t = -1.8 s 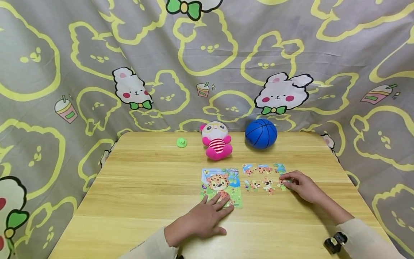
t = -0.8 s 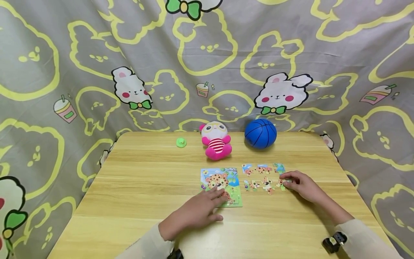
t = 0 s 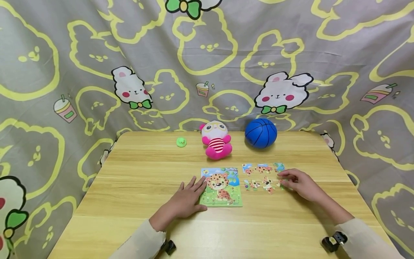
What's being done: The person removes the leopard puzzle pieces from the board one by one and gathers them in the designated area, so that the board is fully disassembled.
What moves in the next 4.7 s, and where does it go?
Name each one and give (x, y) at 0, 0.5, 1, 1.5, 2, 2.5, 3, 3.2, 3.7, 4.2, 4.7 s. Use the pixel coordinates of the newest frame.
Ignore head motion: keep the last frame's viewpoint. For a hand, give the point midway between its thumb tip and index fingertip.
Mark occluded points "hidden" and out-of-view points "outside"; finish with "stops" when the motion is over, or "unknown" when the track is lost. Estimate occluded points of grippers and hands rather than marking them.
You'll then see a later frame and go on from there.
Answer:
right hand: (280, 179) (269, 181) (250, 185) (230, 188) (215, 192) (211, 194) (209, 196) (209, 197) (210, 195) stops

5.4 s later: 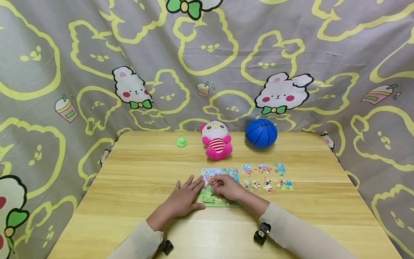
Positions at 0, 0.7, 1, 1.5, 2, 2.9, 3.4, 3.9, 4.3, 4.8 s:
green grass corner puzzle piece: (209, 196) (214, 195) (221, 195) (236, 198) (251, 202) (253, 205) (253, 205) (253, 208) stops
right hand: (210, 190) (216, 187) (222, 188) (237, 192) (251, 195) (253, 197) (254, 198) (248, 196) (236, 195) (223, 192)

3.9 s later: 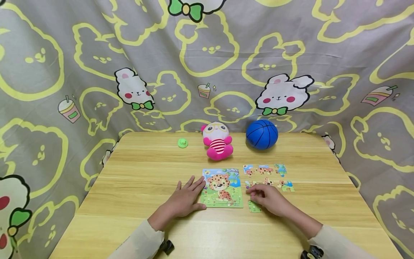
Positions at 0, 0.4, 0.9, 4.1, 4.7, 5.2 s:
leopard body puzzle piece: (223, 197) (223, 197) (223, 197) (221, 196) (229, 195) (242, 198)
right hand: (249, 197) (237, 195) (224, 192) (221, 194) (229, 191) (243, 195)

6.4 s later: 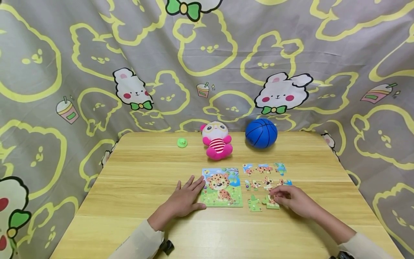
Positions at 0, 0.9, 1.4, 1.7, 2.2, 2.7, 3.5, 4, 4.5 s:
right hand: (273, 198) (274, 199) (274, 198) (273, 197) (268, 195) (255, 194) (235, 195) (231, 196) (231, 197)

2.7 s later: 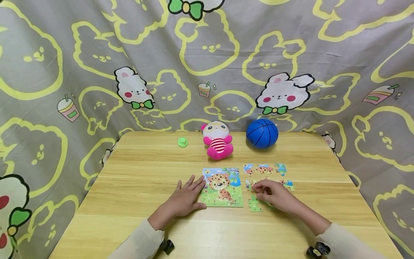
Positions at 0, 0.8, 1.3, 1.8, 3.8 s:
right hand: (256, 194) (235, 195) (232, 196) (232, 197) (233, 192)

